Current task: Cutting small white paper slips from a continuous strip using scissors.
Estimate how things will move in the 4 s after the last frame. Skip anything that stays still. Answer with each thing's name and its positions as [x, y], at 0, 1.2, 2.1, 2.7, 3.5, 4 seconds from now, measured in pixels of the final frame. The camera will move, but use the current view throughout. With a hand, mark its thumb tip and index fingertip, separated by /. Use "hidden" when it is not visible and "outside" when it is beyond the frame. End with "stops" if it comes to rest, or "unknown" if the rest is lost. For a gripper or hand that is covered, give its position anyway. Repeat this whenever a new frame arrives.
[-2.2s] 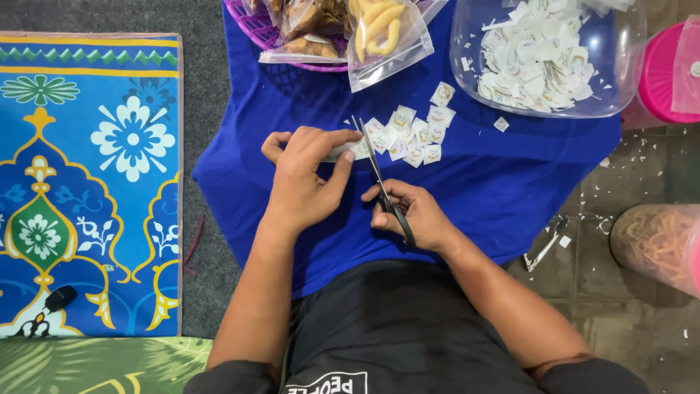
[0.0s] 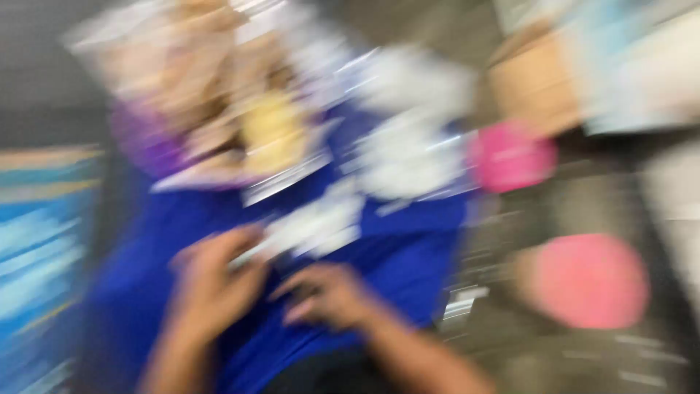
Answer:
black-handled scissors: [297, 287] [365, 214] [368, 208] [357, 221] [357, 209] [358, 207]
white printed paper strip: [252, 254] [328, 182] [320, 174] [310, 161] [319, 176] [319, 177]
left hand: [271, 243]/[265, 223] [337, 182]/[334, 171] [321, 179]/[315, 165] [308, 167]/[300, 157] [328, 176]/[321, 166] [326, 177]/[324, 166]
right hand: [305, 297]/[299, 269] [359, 245]/[349, 222] [361, 237]/[356, 217] [356, 257]/[345, 234] [351, 242]/[342, 220] [350, 239]/[345, 219]

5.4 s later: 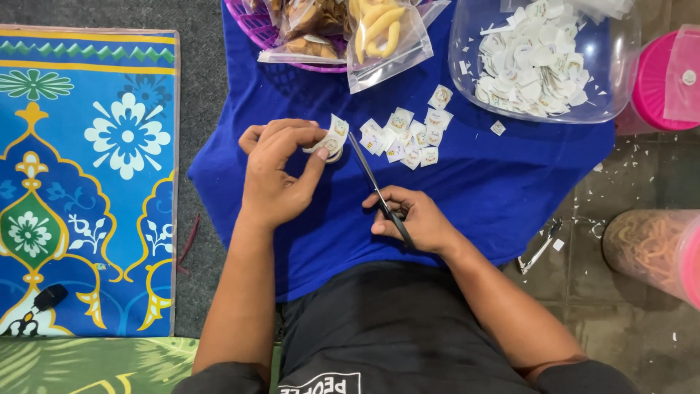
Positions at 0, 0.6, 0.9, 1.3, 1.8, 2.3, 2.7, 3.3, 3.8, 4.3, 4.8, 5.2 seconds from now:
left hand: [325, 146]/[323, 143] [336, 153]/[336, 141] [338, 154]/[341, 142] [339, 152]/[339, 141] [339, 149]/[336, 139] [336, 137]/[332, 127] [340, 139]/[332, 130] [335, 140]/[329, 145] [339, 141]/[336, 148] stops
right hand: [372, 229]/[368, 203] [362, 225]/[353, 199] stops

